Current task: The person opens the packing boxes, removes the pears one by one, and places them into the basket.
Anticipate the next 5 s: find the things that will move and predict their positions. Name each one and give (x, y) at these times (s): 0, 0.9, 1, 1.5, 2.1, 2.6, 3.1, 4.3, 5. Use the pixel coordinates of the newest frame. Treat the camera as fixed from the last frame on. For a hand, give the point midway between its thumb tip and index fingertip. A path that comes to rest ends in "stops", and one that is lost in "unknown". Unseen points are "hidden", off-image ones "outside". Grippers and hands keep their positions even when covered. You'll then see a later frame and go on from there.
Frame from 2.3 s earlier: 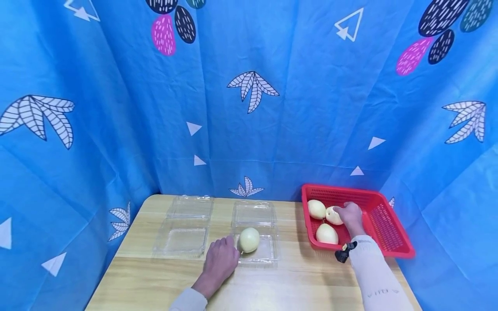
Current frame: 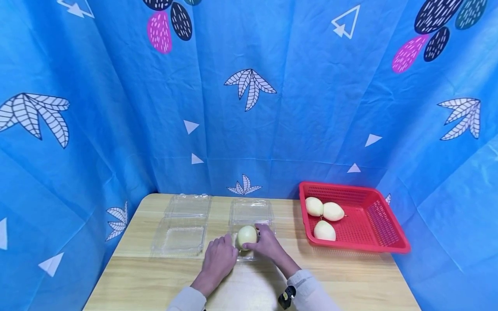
pale yellow pear: (247, 237) (246, 236) (247, 237) (251, 233) (262, 223) (280, 213) (301, 210) (335, 218) (344, 227)
right hand: (245, 238) (241, 242) (242, 242) (247, 236) (258, 224) (276, 213) (296, 210) (332, 217) (340, 228)

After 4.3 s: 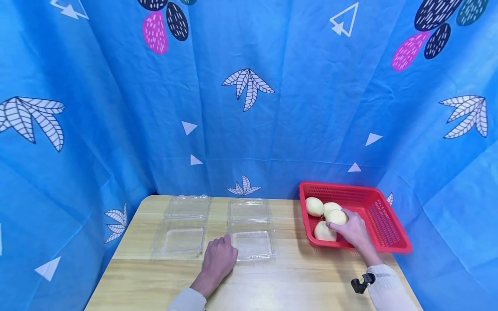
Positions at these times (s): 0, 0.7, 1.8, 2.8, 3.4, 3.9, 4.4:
pale yellow pear: (336, 219) (344, 227) (349, 232) stops
right hand: (332, 218) (341, 229) (344, 230) (346, 229) (340, 221) (312, 218) (285, 235)

